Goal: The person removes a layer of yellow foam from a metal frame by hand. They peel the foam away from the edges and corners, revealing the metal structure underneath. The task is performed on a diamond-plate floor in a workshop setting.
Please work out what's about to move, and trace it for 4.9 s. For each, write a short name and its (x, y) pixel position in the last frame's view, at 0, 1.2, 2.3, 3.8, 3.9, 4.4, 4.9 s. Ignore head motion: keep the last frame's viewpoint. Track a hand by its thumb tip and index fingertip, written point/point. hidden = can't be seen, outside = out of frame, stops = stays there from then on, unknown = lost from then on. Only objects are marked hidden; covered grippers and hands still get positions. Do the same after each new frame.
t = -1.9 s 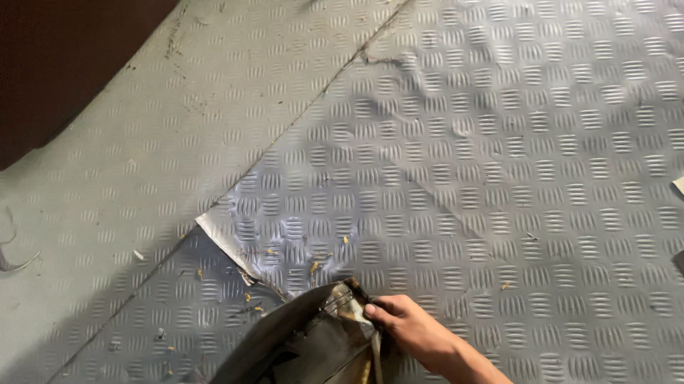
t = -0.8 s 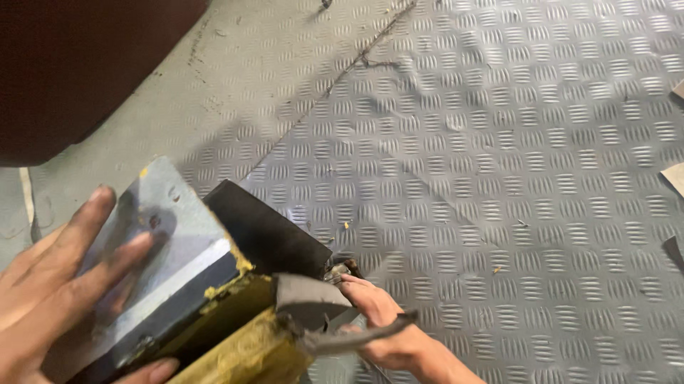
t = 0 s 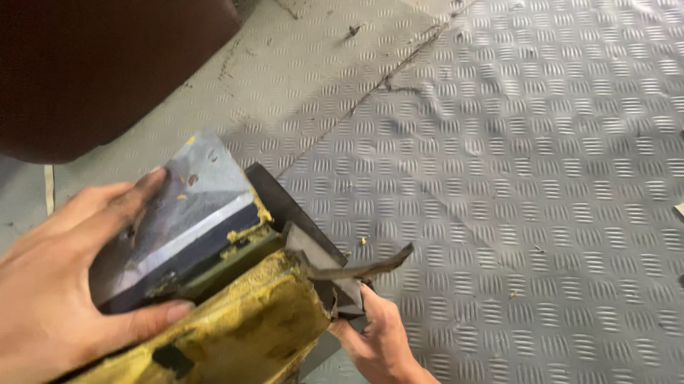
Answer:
metal seat frame panel: (187, 229) (239, 196) (223, 265) (243, 232) (246, 227) (230, 249) (230, 249)
yellow foam layer with gray cover: (230, 336) (189, 295) (162, 345) (187, 316) (194, 309) (167, 331) (184, 333)
left hand: (183, 309)/(152, 174) (224, 221)/(243, 174) (255, 373)/(270, 314) (368, 300)/(364, 278) (374, 298)/(388, 255) (364, 294)/(367, 282) (374, 313)/(377, 307)
right hand: (328, 320)/(330, 290) (333, 310)/(349, 288) (370, 304)/(329, 266) (380, 302)/(386, 292) (381, 302)/(388, 285) (375, 316)/(377, 304) (384, 330)/(388, 324)

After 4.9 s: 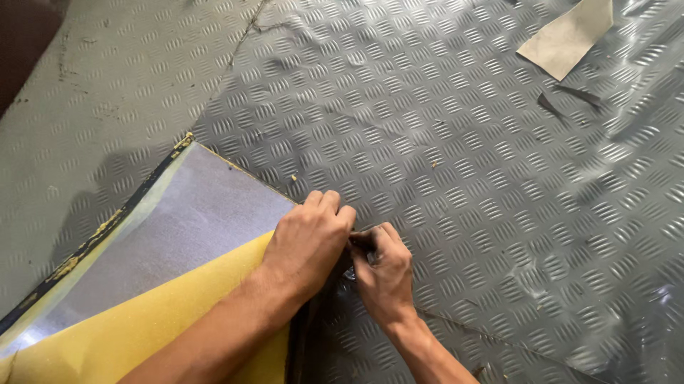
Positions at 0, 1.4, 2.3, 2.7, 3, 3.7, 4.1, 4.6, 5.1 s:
yellow foam layer with gray cover: (166, 325) (164, 332) (166, 335) (165, 338) (163, 341) (164, 341) (162, 334) stops
left hand: (338, 232)/(338, 225) (331, 246)/(314, 233) (328, 260)/(325, 241) (329, 253)/(327, 249) (322, 258)/(326, 247) (329, 255)/(332, 239) (331, 251)/(329, 239) (330, 270)/(332, 258) (332, 271)/(336, 258)
right hand: (353, 244)/(355, 238) (345, 246)/(349, 228) (348, 255)/(352, 243) (345, 256)/(351, 244) (349, 258)/(348, 244) (344, 253)/(348, 241) (347, 246)/(345, 241) (349, 257)/(351, 235) (349, 258)/(343, 241)

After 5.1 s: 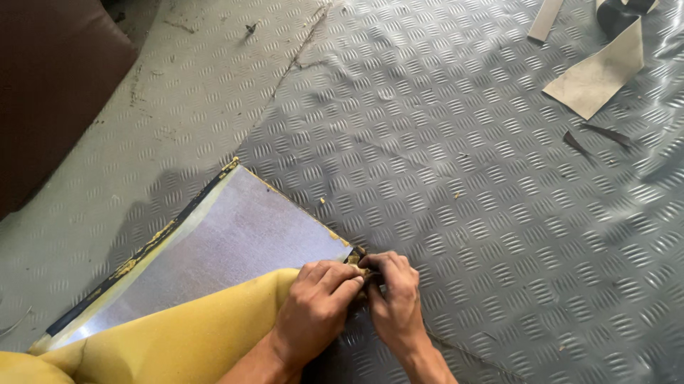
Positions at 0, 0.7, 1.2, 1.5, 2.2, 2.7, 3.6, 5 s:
yellow foam layer with gray cover: (192, 339) (191, 344) (185, 346) (186, 348) (180, 354) (187, 355) stops
left hand: (354, 293)/(360, 279) (331, 303)/(339, 273) (331, 307)/(339, 275) (334, 313)/(342, 284) (336, 337)/(337, 310) (336, 285)/(339, 253) (356, 234)/(342, 240) (347, 312)/(334, 285)
right hand: (369, 282)/(365, 265) (367, 290)/(360, 270) (371, 298)/(363, 272) (374, 319)/(359, 285) (336, 291)/(347, 293) (353, 271)/(367, 241) (373, 263)/(385, 243) (361, 280)/(364, 276)

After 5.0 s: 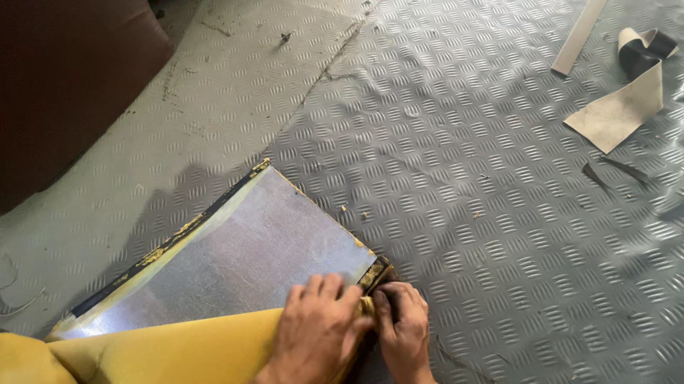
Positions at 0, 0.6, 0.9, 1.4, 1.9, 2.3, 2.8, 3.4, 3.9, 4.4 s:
metal seat frame panel: (242, 258) (242, 258) (242, 258) (242, 258) (242, 258) (242, 258) (242, 258) (235, 272) (212, 323) outside
yellow foam layer with gray cover: (203, 350) (200, 358) (191, 360) (199, 366) (195, 369) (200, 368) (196, 369) (195, 368) outside outside
left hand: (364, 324)/(353, 295) (342, 338)/(344, 308) (337, 340)/(342, 323) (351, 348)/(354, 336) (353, 355)/(355, 348) (369, 356)/(370, 315) (367, 350)/(362, 352) (376, 361)/(365, 354) outside (261, 269)/(299, 269)
right hand: (378, 293)/(381, 289) (359, 311)/(369, 302) (358, 328)/(365, 305) (356, 363)/(361, 327) (396, 377)/(383, 319) (391, 296)/(391, 263) (378, 284)/(374, 286) (379, 289)/(379, 291) (382, 298)/(391, 328) (361, 236)/(339, 239)

